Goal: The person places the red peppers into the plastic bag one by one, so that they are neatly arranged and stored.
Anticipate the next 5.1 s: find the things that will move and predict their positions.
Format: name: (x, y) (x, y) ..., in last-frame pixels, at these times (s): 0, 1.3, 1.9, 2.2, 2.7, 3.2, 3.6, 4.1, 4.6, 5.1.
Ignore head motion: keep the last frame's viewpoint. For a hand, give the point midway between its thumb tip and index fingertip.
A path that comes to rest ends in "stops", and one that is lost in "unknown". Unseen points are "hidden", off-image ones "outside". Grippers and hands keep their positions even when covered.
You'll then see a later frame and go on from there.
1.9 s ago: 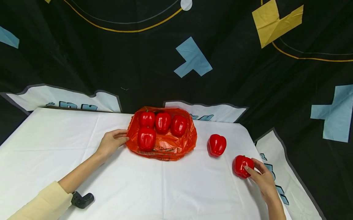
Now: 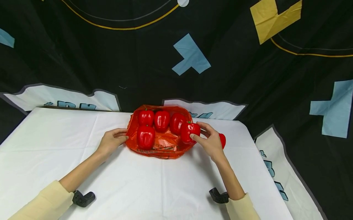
red bell pepper: (190, 133) (166, 138) (163, 138) (163, 139) stops
right hand: (190, 128) (165, 132) (162, 133) (161, 133) (160, 133) (159, 133) (159, 133) (170, 129) (194, 126) (214, 132)

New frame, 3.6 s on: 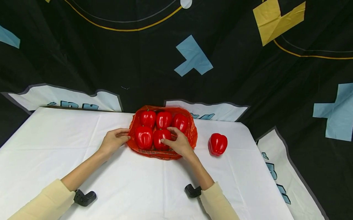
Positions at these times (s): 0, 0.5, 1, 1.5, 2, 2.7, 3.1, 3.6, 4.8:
red bell pepper: (218, 144) (218, 144) (218, 144) (218, 144) (218, 144) (218, 145) (217, 146) (212, 138) (184, 136)
right hand: (161, 134) (171, 130) (196, 127) (216, 133) (215, 137) (214, 140) (214, 141) (210, 132) (179, 131)

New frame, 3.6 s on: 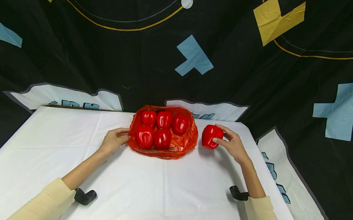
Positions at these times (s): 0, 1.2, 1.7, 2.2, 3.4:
red bell pepper: (212, 137) (184, 135) (181, 138) stops
right hand: (210, 132) (179, 130) (177, 133) (176, 135) (176, 132)

